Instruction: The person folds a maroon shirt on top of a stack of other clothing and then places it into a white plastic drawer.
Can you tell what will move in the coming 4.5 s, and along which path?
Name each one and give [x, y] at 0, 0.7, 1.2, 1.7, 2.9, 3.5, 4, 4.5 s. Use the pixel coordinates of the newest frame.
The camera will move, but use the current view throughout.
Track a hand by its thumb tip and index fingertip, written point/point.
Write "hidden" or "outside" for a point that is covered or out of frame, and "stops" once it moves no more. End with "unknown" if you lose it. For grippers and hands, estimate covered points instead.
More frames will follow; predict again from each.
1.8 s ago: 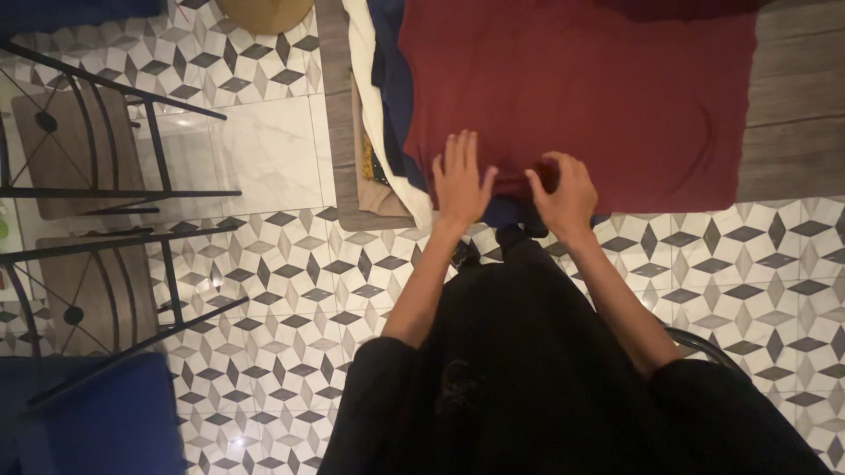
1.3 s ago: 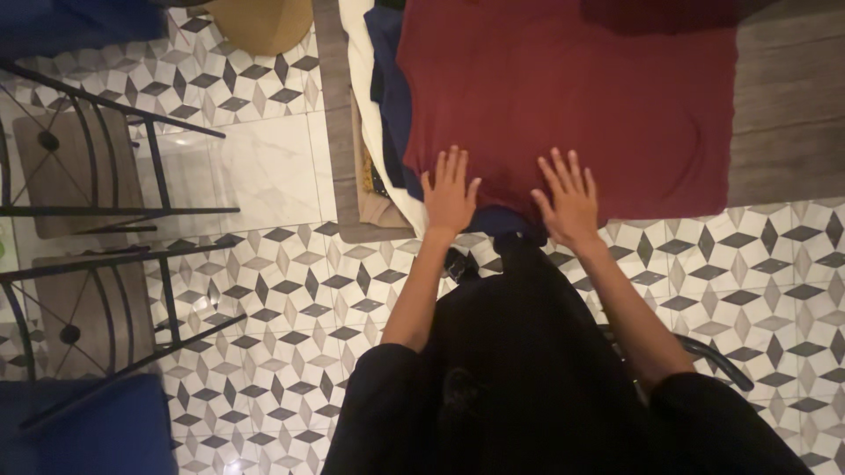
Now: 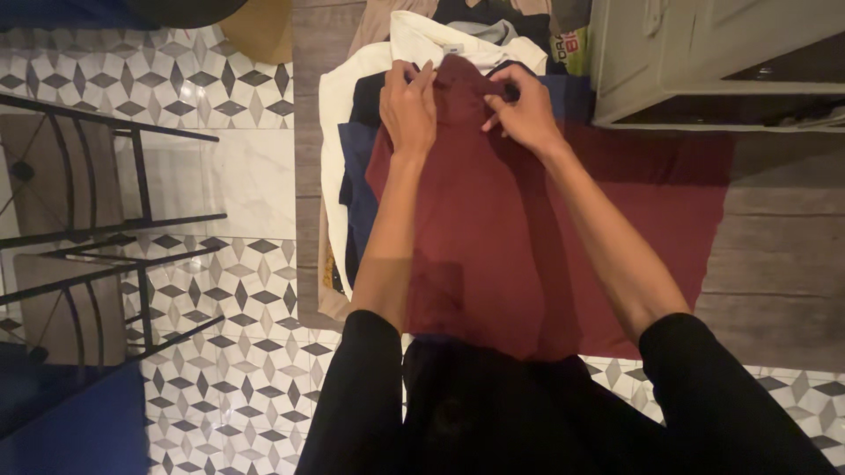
maroon shirt: [541, 235] [538, 240] [539, 253] [537, 257] [536, 256] [534, 248] [550, 252] [554, 250]
left hand: [431, 77]/[432, 66] [447, 80]/[448, 75] [445, 92]/[452, 84] [452, 122]/[456, 112] [417, 163]/[402, 171] [412, 154]/[399, 150] [478, 252]/[445, 215] [471, 272]/[448, 238]
right hand: [490, 99]/[494, 82] [481, 117]/[504, 68] [475, 137]/[477, 89] [509, 127]/[498, 103] [511, 143]/[531, 150] [517, 130]/[535, 117] [499, 251]/[534, 213] [575, 295]/[594, 267]

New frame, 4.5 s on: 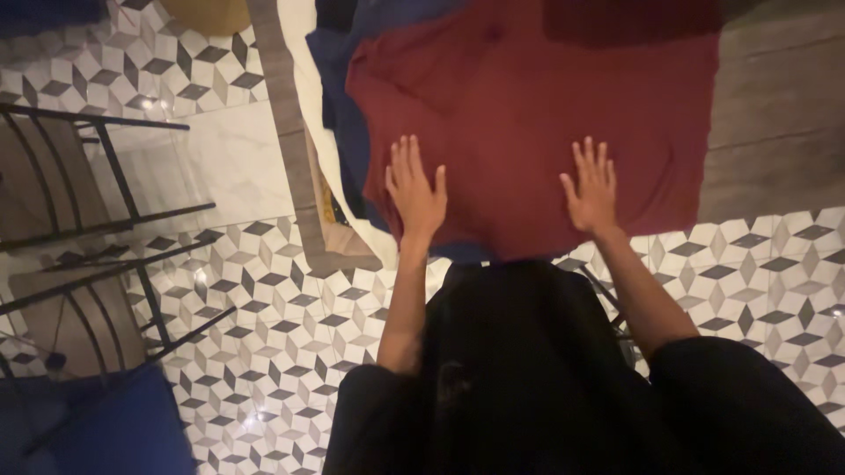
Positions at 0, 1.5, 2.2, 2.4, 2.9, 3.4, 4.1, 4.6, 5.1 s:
maroon shirt: [528, 125] [540, 124] [545, 120] [548, 110] [551, 98] [541, 98] [531, 64] [525, 72] [533, 66]
left hand: [446, 165]/[415, 134] [408, 227]/[399, 241] [410, 237]/[422, 228] [420, 241]/[419, 217] [407, 232]/[414, 206] [393, 222]/[397, 200] [369, 93]/[367, 90] [384, 128]/[352, 119] [361, 159]/[357, 151]
right hand: [562, 175]/[577, 141] [686, 214]/[676, 222] [714, 207]/[747, 211] [724, 206]/[739, 212] [723, 223]/[737, 188] [769, 192]/[770, 178] [741, 44]/[731, 46] [696, 77]/[721, 72] [682, 119]/[696, 112]

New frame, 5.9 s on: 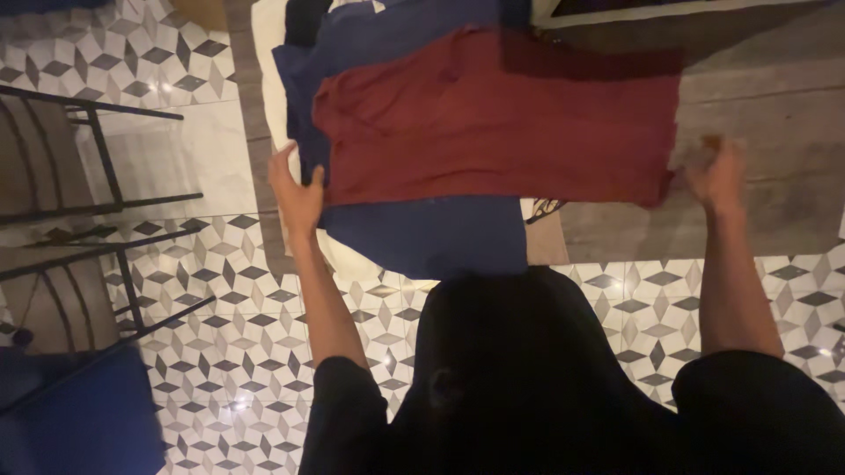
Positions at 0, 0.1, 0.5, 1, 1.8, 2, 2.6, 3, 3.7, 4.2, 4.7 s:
maroon shirt: [499, 125] [498, 124] [496, 129] [494, 128] [499, 143] [499, 145] [483, 144] [483, 148] [479, 148] [478, 146] [471, 153]
left hand: [322, 172]/[294, 145] [322, 142]/[298, 111] [365, 107]/[350, 68] [363, 95]/[356, 67] [351, 131]/[359, 112] [346, 124]/[352, 109] [370, 126]/[352, 139] [341, 119]/[341, 129] [321, 118]/[330, 118] [308, 115]/[320, 119] [404, 154]/[392, 118]
right hand: [684, 152]/[705, 137] [680, 123]/[703, 106] [639, 94]/[668, 87] [641, 92]/[643, 62] [671, 131]/[674, 124] [681, 128]/[680, 123] [475, 158]/[486, 134] [434, 142]/[431, 128] [408, 164]/[402, 120] [415, 166]/[410, 123] [413, 166]/[408, 123]

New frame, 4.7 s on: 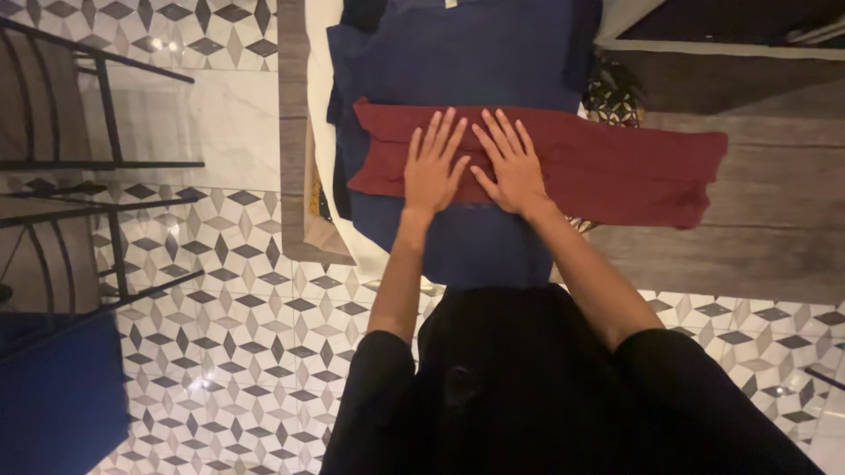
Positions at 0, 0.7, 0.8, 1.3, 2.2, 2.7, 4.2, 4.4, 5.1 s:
maroon shirt: [539, 162] [563, 166] [567, 172] [581, 167] [639, 141] [654, 136] [576, 157] [565, 163] [583, 145]
left hand: [466, 154]/[460, 116] [435, 154]/[416, 124] [502, 159]/[499, 120] [619, 186]/[642, 149] [778, 152]/[820, 123] [790, 121]/[836, 83] [653, 118]/[673, 118] [616, 123]/[630, 114] [676, 156]/[691, 118]
right hand: [473, 168]/[476, 123] [566, 181]/[599, 150] [576, 183]/[608, 154] [626, 183]/[659, 154] [778, 151]/[820, 139] [775, 161]/[826, 161] [680, 205]/[710, 201] [643, 212]/[668, 200] [681, 160]/[707, 131]

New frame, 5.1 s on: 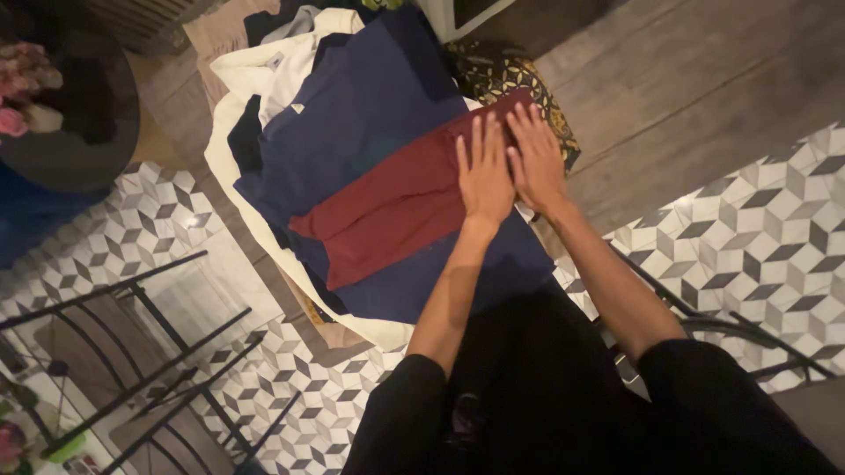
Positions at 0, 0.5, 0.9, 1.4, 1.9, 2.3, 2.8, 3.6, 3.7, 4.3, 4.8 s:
maroon shirt: [425, 187] [417, 189] [408, 190] [409, 183] [419, 175] [398, 183] [453, 141] [494, 138] [495, 135] [432, 168] [388, 166]
left hand: [508, 150]/[496, 116] [473, 166]/[458, 132] [396, 215]/[355, 209] [359, 234]/[337, 253] [367, 214]/[344, 231] [351, 225]/[324, 232] [478, 173]/[469, 149] [475, 146]/[427, 127] [464, 143]/[411, 131] [418, 203]/[398, 196] [408, 222]/[391, 214]
right hand: [518, 149]/[519, 116] [498, 158]/[496, 121] [482, 159]/[482, 120] [325, 203]/[298, 183] [339, 197]/[319, 188] [337, 183]/[317, 175] [455, 81]/[439, 71] [529, 97]/[538, 98] [523, 104]/[536, 94] [447, 127]/[447, 93] [376, 126]/[344, 91]

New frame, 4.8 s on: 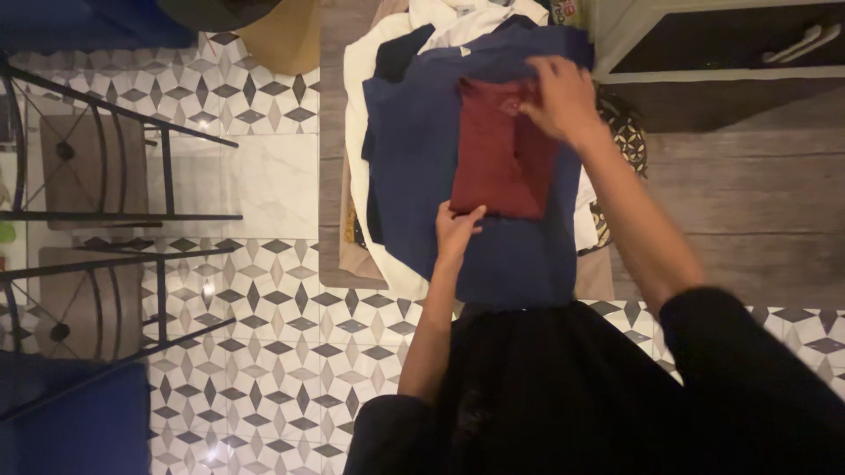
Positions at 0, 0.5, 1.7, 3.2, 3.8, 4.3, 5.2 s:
maroon shirt: [504, 149] [514, 149] [508, 177] [512, 171] stops
left hand: [484, 206]/[465, 196] [496, 190]/[488, 187] [466, 127]/[457, 119] [508, 188]/[508, 144] [502, 159]/[480, 120] [508, 170]/[491, 135] [513, 192]/[505, 155]
right hand: [524, 110]/[526, 68] [538, 179]/[551, 175] [551, 121]/[559, 119] [514, 184]/[531, 150] [515, 176]/[533, 137] [543, 126]/[570, 87] [514, 184]/[533, 148]

